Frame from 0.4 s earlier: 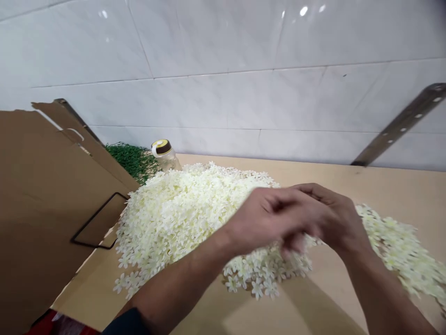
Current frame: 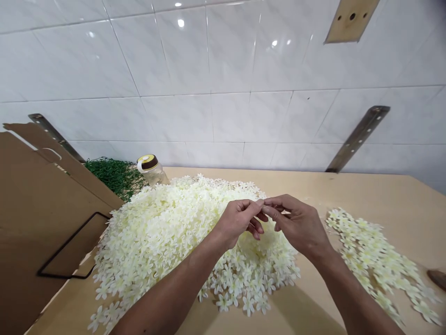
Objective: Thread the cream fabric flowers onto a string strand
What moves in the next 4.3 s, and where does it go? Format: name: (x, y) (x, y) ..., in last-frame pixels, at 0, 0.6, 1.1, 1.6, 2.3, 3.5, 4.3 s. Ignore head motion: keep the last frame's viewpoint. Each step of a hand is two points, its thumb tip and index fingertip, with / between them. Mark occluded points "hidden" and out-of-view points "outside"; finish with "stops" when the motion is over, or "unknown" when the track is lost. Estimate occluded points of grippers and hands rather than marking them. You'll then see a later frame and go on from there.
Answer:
left hand: (264, 200)/(265, 214) (265, 204)/(261, 214) (260, 207)/(262, 217) (265, 206)/(261, 216) (265, 205)/(263, 215) (266, 217)/(269, 220) (267, 223)/(272, 224)
right hand: (267, 207)/(264, 204) (267, 206)/(267, 199) (264, 209)/(260, 207) (268, 206)/(267, 214) (267, 208)/(267, 201) (268, 209)/(267, 217) (270, 210)/(266, 210)

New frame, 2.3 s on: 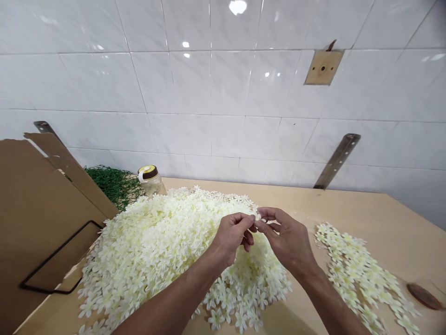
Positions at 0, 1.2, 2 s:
left hand: (257, 217)/(256, 227) (258, 228)/(260, 232) (259, 234)/(264, 234)
right hand: (259, 220)/(259, 213) (260, 221)/(259, 229) (262, 222)/(258, 222)

